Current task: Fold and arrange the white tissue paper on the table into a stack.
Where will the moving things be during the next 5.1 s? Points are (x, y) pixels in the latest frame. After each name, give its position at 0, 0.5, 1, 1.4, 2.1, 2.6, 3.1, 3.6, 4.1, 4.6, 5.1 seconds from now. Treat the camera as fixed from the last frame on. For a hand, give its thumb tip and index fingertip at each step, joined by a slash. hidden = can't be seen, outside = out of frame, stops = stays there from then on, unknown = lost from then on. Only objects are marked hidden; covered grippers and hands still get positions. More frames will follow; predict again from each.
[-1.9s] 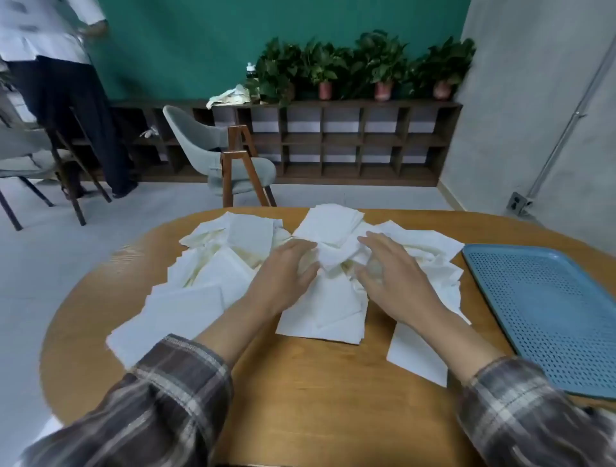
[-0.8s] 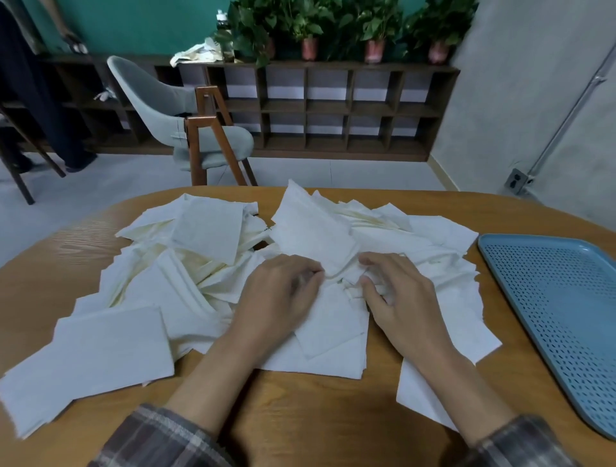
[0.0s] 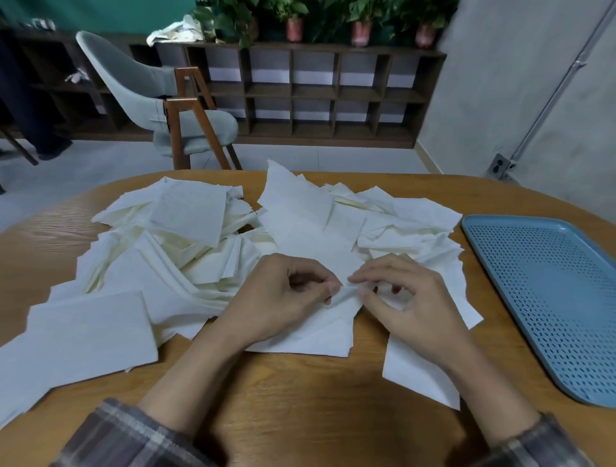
stack of white tissues: (332, 284) (342, 260) (362, 261) (372, 258) (367, 291) (354, 293) (344, 288) (369, 258) (360, 260) (369, 277) (382, 285)
white tissue: (322, 316) (322, 316) (322, 316) (327, 303) (345, 283) (344, 289) (341, 287) hidden hidden hidden hidden
white tissue: hidden hidden hidden hidden (312, 331) (312, 331) (312, 331) (312, 331) (320, 316) (333, 276) (334, 249)
left hand: (333, 284)/(337, 288) (313, 257)/(313, 252) (319, 270)/(318, 231) (322, 300)/(330, 268) (328, 266)/(333, 261) (329, 265)/(321, 265) (322, 258)/(309, 261) (341, 314)/(324, 290) (333, 323)/(331, 323) (330, 285)/(334, 286) (316, 253)/(313, 240)
right hand: (360, 291)/(351, 281) (387, 256)/(387, 245) (390, 264)/(379, 257) (399, 258)/(387, 250) (358, 273)/(349, 269) (373, 268)/(363, 256) (368, 272)/(368, 250) (390, 262)/(381, 241) (383, 267)/(367, 246) (350, 291)/(346, 276) (385, 260)/(382, 256)

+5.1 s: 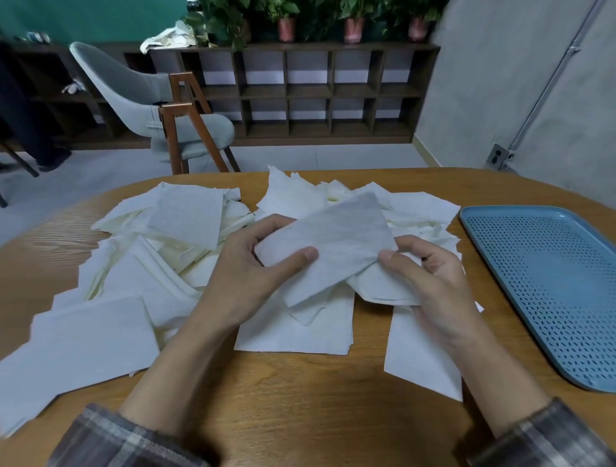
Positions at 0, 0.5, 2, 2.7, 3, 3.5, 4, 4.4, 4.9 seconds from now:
stack of white tissues: (380, 279) (350, 277) (354, 267) (343, 264) (359, 291) (353, 278) (335, 293) (346, 284) (392, 269)
white tissue: (327, 246) (333, 273) hidden hidden hidden hidden hidden hidden hidden
white tissue: (296, 332) (296, 332) (296, 332) (309, 314) (311, 306) (315, 290) (328, 298) (346, 296) hidden
left hand: (312, 251)/(309, 238) (313, 257)/(311, 256) (338, 294)/(322, 260) (322, 295)/(322, 301) (320, 281)/(328, 283) (307, 266)/(301, 231) (322, 276)/(312, 243) (331, 273)/(327, 239) (429, 395)/(419, 350)
right hand: (382, 254)/(379, 251) (371, 259)/(361, 243) (372, 268)/(362, 250) (364, 278)/(349, 256) (340, 300)/(337, 278) (366, 267)/(366, 261) (344, 282)/(345, 245) (362, 275)/(372, 236) (408, 274)/(400, 260)

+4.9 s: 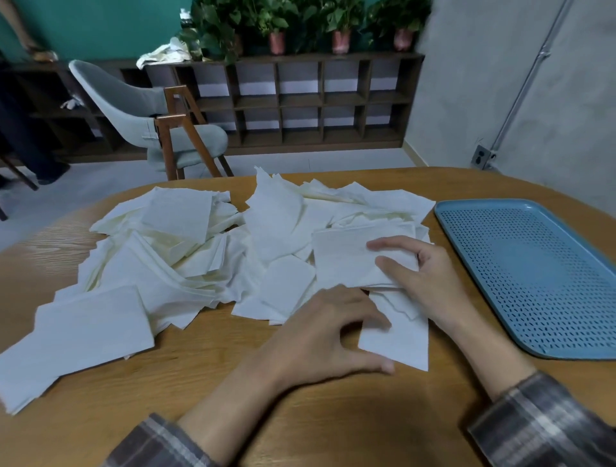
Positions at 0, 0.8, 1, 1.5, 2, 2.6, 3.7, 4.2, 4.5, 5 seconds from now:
stack of white tissues: (364, 255) (359, 247) (369, 252) (347, 276) (346, 278) (348, 275) (334, 238) (317, 250) (338, 274) (313, 283)
white tissue: (395, 332) (364, 279) (355, 266) (347, 272) (346, 276) (348, 273) hidden hidden hidden hidden
white tissue: (286, 284) (286, 284) (286, 284) (286, 284) (286, 284) hidden (278, 289) (278, 297) (281, 293) (285, 278)
left hand: (394, 362)/(387, 325) (316, 260)/(319, 262) (301, 253)/(307, 255) (323, 267)/(316, 243) (327, 267)/(324, 265) (335, 270)/(329, 240) (273, 273)/(278, 269) (286, 254)/(304, 256) (292, 253)/(301, 238) (291, 267)/(284, 238)
right hand: (379, 260)/(370, 247) (390, 246)/(366, 252) (375, 252)/(367, 253) (364, 270)/(362, 238) (360, 271)/(356, 236) (369, 276)/(362, 255) (351, 249)/(334, 227) (331, 258)/(315, 247) (321, 264)/(316, 262) (318, 272)/(312, 241)

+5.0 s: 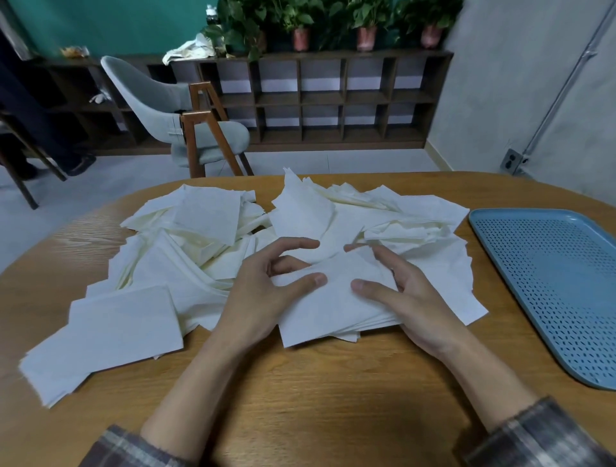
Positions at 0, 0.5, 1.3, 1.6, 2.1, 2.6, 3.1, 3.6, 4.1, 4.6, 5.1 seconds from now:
stack of white tissues: (346, 294) (341, 294) (365, 265) (363, 266) (356, 279) (344, 292) (344, 289) (351, 275) (367, 264) stops
white tissue: (346, 337) (346, 337) (338, 319) (334, 313) (336, 304) (339, 296) (344, 289) (351, 274) hidden hidden hidden
white tissue: hidden hidden hidden (341, 331) (341, 331) (341, 331) (341, 331) (341, 331) (341, 331) (343, 321) (343, 311)
left hand: (324, 275)/(318, 245) (325, 264)/(313, 237) (351, 338)/(347, 323) (343, 307)/(342, 310) (332, 278)/(332, 272) (323, 272)/(318, 256) (321, 260)/(310, 238) (330, 279)/(318, 240) (349, 331)/(346, 323) (344, 331)/(346, 329) (341, 310)/(340, 316)
right hand: (353, 282)/(346, 249) (353, 283)/(360, 223) (377, 266)/(362, 262) (381, 266)/(362, 252) (349, 287)/(350, 280) (353, 283)/(348, 259) (359, 279)/(369, 222) (366, 277)/(353, 260) (381, 268)/(368, 249) stops

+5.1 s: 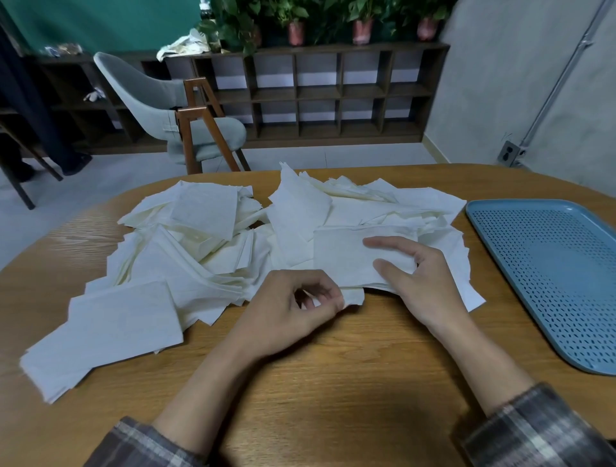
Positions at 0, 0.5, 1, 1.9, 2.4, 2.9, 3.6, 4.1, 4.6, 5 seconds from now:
stack of white tissues: (364, 257) (359, 258) (352, 263) (363, 254) (358, 279) (343, 285) (347, 282) (356, 264) (362, 259) (353, 254)
white tissue: (339, 299) (335, 305) (332, 305) (345, 267) (342, 289) (336, 288) (338, 286) hidden hidden hidden
white tissue: hidden (344, 327) (324, 340) (321, 336) (321, 336) (321, 336) (321, 336) (321, 336) (325, 306) (350, 290)
left hand: (339, 302)/(338, 307) (332, 292)/(338, 298) (328, 272)/(332, 279) (322, 265)/(328, 266) (331, 273)/(337, 267) (320, 261)/(313, 240) (321, 254)/(320, 237) (347, 296)/(333, 278) (339, 311)/(333, 310) (316, 266)/(309, 276)
right hand: (379, 261)/(365, 243) (378, 261)/(359, 246) (347, 286)/(340, 265) (366, 257)/(368, 257) (359, 262)/(352, 265) (352, 271)/(347, 244) (365, 256)/(374, 205) (374, 262)/(358, 247) (378, 259)/(361, 244) (386, 229)/(355, 246)

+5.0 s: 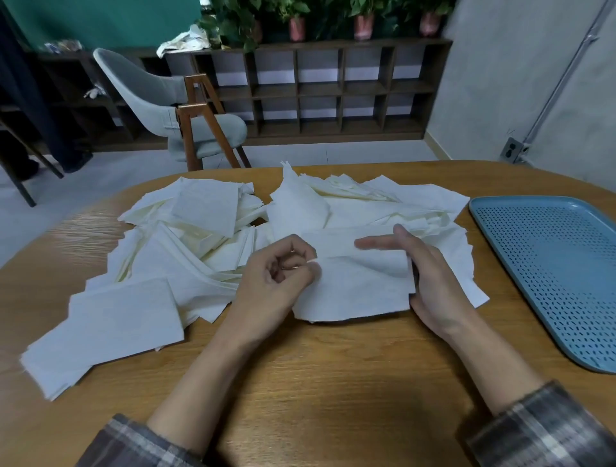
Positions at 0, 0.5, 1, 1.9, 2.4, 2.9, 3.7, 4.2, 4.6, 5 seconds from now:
stack of white tissues: (356, 250) (346, 273) (352, 271) (366, 252) (366, 252) (354, 280) (346, 279) (348, 275) (351, 271) (349, 268)
white tissue: (354, 286) (343, 270) (351, 269) hidden hidden hidden hidden hidden hidden hidden
white tissue: hidden (324, 315) (324, 308) (323, 297) (318, 287) (342, 290) (338, 269) (349, 273) (351, 269) (349, 267)
left hand: (318, 263)/(311, 272) (323, 261)/(316, 240) (325, 252)/(313, 224) (331, 295)/(330, 294) (322, 261)/(326, 264) (315, 249)/(313, 248) (319, 257)/(321, 245) (341, 279)/(336, 249) (325, 263)/(314, 233) (343, 271)/(308, 202)
right hand: (389, 225)/(358, 242) (361, 261)/(355, 232) (368, 255)/(384, 194) (385, 254)/(368, 236) (380, 254)/(364, 238) (356, 261)/(342, 265) (356, 267)/(354, 228) (359, 268)/(368, 211) (361, 261)/(374, 204) (356, 259)/(393, 190)

